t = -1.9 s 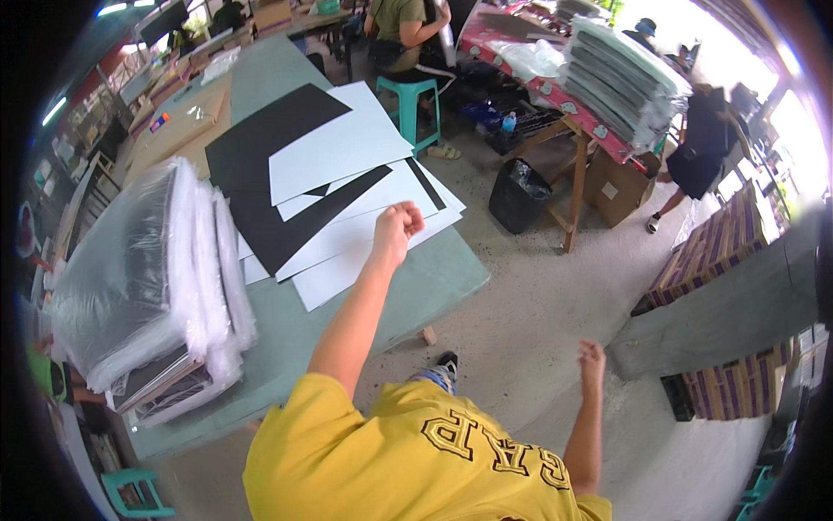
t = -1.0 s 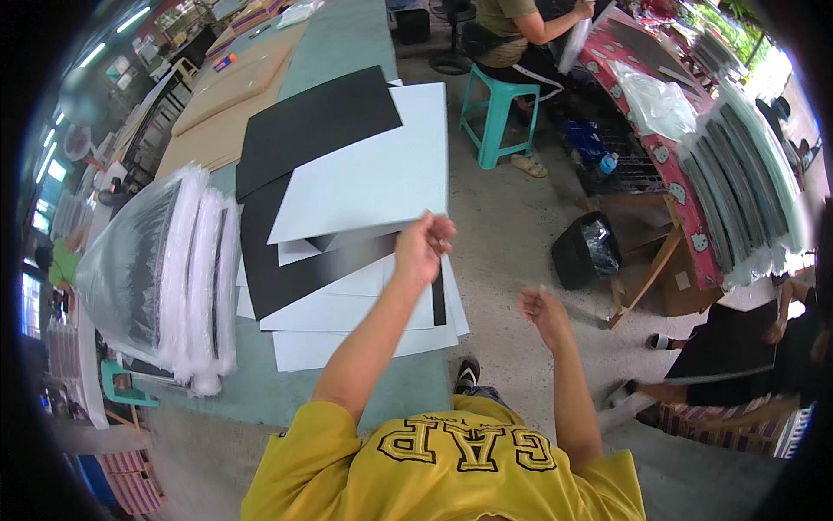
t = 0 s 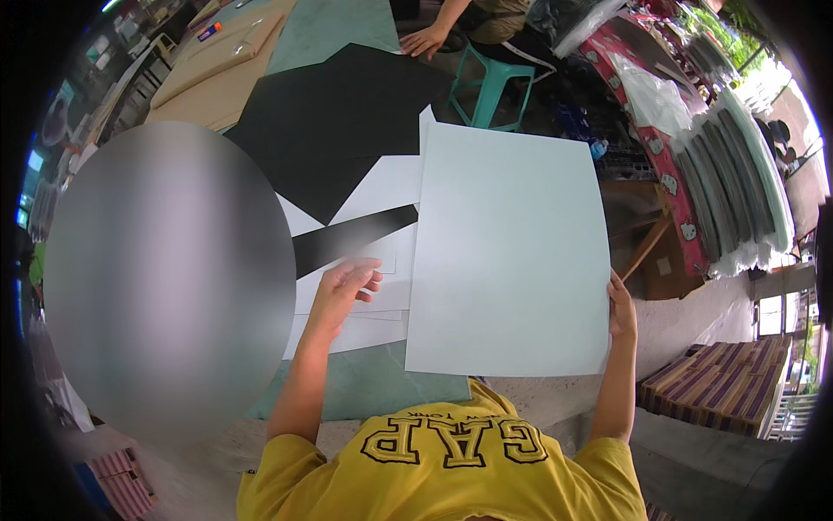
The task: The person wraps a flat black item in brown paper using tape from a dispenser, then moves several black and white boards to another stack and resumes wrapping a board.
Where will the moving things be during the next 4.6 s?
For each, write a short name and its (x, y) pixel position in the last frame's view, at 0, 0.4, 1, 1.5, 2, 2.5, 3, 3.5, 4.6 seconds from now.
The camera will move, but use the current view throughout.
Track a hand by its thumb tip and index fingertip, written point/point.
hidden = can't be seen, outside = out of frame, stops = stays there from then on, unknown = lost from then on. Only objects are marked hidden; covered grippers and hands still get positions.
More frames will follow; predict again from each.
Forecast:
white-faced board: (510, 250) (591, 251) (632, 305) (625, 307) (617, 305) (631, 308) (614, 302) (604, 288) (464, 164)
black board with white back: (341, 128) (341, 128) (341, 128) (341, 128) (341, 128) (341, 128) (341, 128) (341, 128) (279, 183)
left hand: (372, 275)/(381, 270) (312, 255)/(312, 250) (463, 198)/(462, 188) (485, 214)/(487, 208) (428, 287)/(429, 281) (343, 260)/(340, 258) (421, 213)/(424, 210) (376, 187)/(370, 187) (297, 153)/(304, 155)
right hand: (607, 285)/(601, 269) (692, 290)/(691, 270) (679, 329)/(682, 311) (669, 332)/(672, 315) (666, 333)/(668, 315) (666, 340)/(669, 324) (657, 336)/(658, 320) (649, 313)/(650, 297) (616, 244)/(615, 222)

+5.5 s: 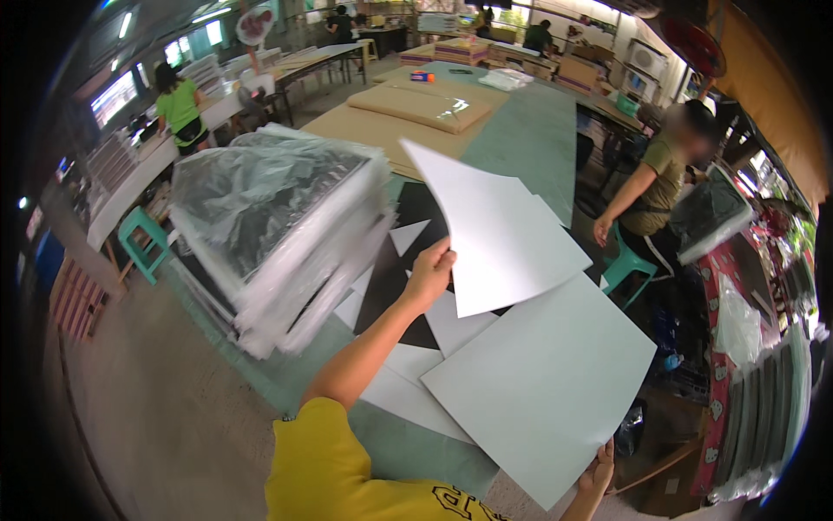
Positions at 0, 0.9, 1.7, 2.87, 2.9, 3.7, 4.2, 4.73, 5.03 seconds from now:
white-faced board: (544, 384) (550, 266) (537, 206) hidden hidden hidden hidden hidden hidden
black board with white back: (501, 234) (542, 389) (587, 370) (463, 262) (456, 257) (614, 375) (646, 467) outside outside
left hand: (451, 255)/(459, 240) (456, 377)/(467, 368) (453, 316)/(437, 299) (268, 290)/(284, 267) (274, 292)/(288, 271) (468, 355)/(470, 345) (412, 363)/(414, 356) (487, 458)/(485, 452) (488, 434)/(487, 429)
right hand: (599, 447)/(605, 430) (608, 412)/(598, 405) (612, 427)/(620, 403) (497, 387)/(510, 365) (491, 388)/(503, 366) (601, 452)/(607, 444) outside outside outside

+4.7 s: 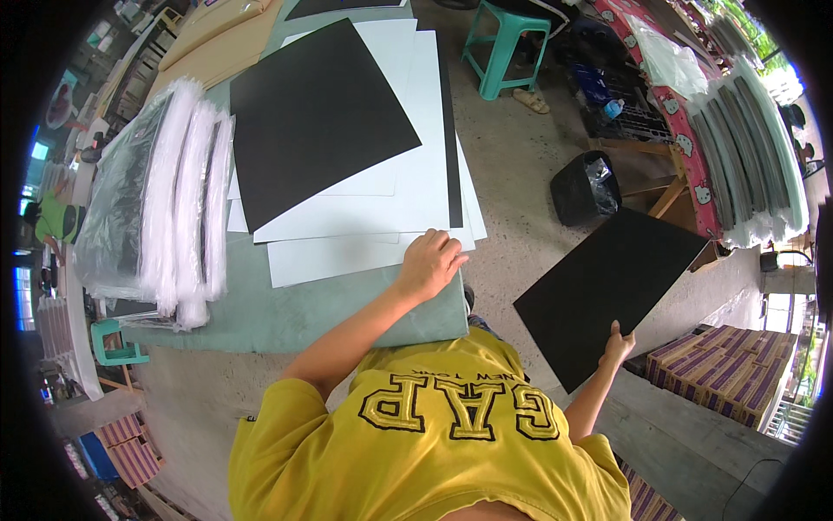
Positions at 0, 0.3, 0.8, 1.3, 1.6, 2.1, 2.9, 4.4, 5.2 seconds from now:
black board with white back: (609, 293) (599, 295) (607, 254) (542, 165) (545, 323) (581, 248) (639, 231) (542, 324) (619, 368)
white board with black back: (410, 189) (406, 178) (351, 109) (264, 62) (491, 161) (492, 195) (508, 192) (511, 186) (657, 301)
left hand: (460, 261)/(453, 255) (444, 234)/(438, 229) (297, 76)/(298, 87) unknown
right hand: (612, 323)/(622, 316) (603, 328)/(614, 329) (621, 295)/(629, 291) (647, 267)/(650, 250) (568, 257)/(571, 241) (595, 244)/(565, 240) (652, 259)/(635, 249) (596, 244)/(596, 238) (698, 342)/(694, 344)

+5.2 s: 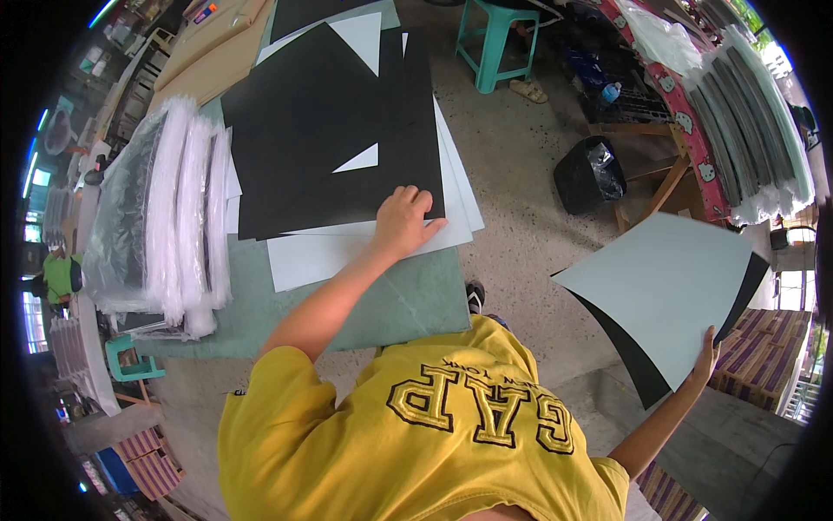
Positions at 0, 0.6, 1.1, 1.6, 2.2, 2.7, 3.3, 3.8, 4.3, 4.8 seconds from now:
black board with white back: (631, 358) (618, 356) (610, 346) (622, 316) (616, 281) (626, 282) (625, 308) (637, 222) (629, 94) (472, 271)
white board with black back: (666, 287) (644, 292) (630, 280) (634, 256) (638, 205) (639, 183) (635, 225) (637, 190) outside (441, 187)
black board with white back: (312, 137) (312, 137) (332, 136) (346, 137) (258, 116) (188, 68) (246, 224) stops
black board with white back: hidden hidden hidden hidden hidden (339, 220) (342, 216) (318, 202) (187, 165) (333, 173)
left hand: (436, 221)/(424, 211) (412, 220)/(397, 206) (396, 219)/(395, 208) (284, 91)/(306, 81) unknown
right hand: (711, 327)/(707, 329) (693, 327)/(683, 327) (681, 306)/(681, 312) (684, 264)/(678, 266) (693, 230)/(688, 228) (703, 222)/(699, 221) (692, 244)/(691, 241) (684, 193)/(693, 181) (609, 117)/(605, 107) (504, 183)/(504, 175)

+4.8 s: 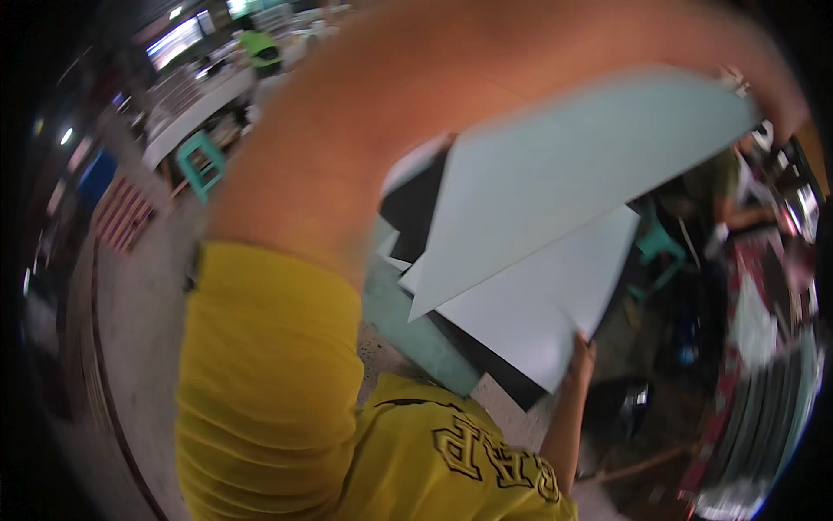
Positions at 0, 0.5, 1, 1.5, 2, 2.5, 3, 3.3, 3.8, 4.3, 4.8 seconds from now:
white board with black back: (540, 300) (431, 263) (524, 274) (550, 316) (457, 229) (445, 162) hidden hidden hidden hidden hidden
black board with white back: (437, 180) (437, 180) (437, 180) (437, 180) (437, 180) (437, 180) (437, 180) (437, 180) (477, 201) (517, 226) (484, 225)
black board with white back: (531, 206) (544, 265) (550, 144) (483, 214) (523, 275) (566, 157) (556, 110) (556, 129) (715, 199) (670, 387) (685, 379)
right hand: (579, 334)/(582, 332) (588, 343)/(568, 330) (594, 338)/(562, 324) (612, 329)/(583, 325) (594, 304)/(591, 308) (648, 234)/(658, 225) (677, 148)/(687, 146) (644, 203)/(657, 193) (746, 326)/(752, 334) (669, 423)/(670, 437) (669, 452)/(676, 462)

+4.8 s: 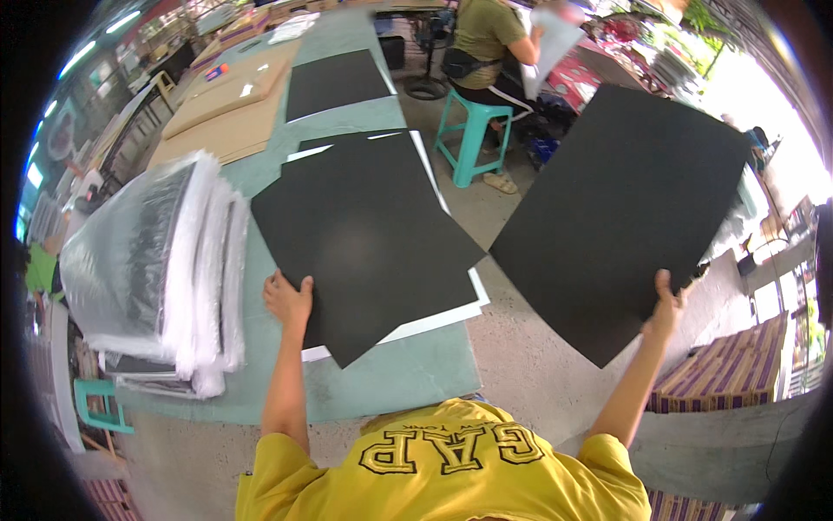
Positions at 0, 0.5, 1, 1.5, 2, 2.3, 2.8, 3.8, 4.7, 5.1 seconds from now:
black board with white back: (364, 247) (254, 254) (254, 254) (257, 200) (299, 179) (316, 181) (341, 170) hidden hidden hidden
black board with white back: (622, 215) (443, 222) (413, 255) (383, 240) (402, 242) (400, 246) (410, 243) (120, 454) outside (113, 491)
black board: hidden hidden hidden hidden (360, 132) (360, 132) (360, 132) (357, 228) (276, 281) (276, 281)
left hand: (305, 279)/(275, 271) (271, 245)/(303, 237) (316, 301)/(318, 308) (295, 258)/(271, 265) (318, 244)/(314, 250) (320, 247)/(321, 253) (333, 243)/(337, 252) unknown
right hand: (660, 272)/(667, 270) (565, 228)/(558, 226) (504, 233)/(500, 232) (464, 212)/(461, 219) (488, 235)/(482, 241) (486, 249)/(478, 257) (487, 250)/(476, 261) (418, 208)/(438, 210) (169, 482)/(167, 475) (110, 457)/(110, 451)

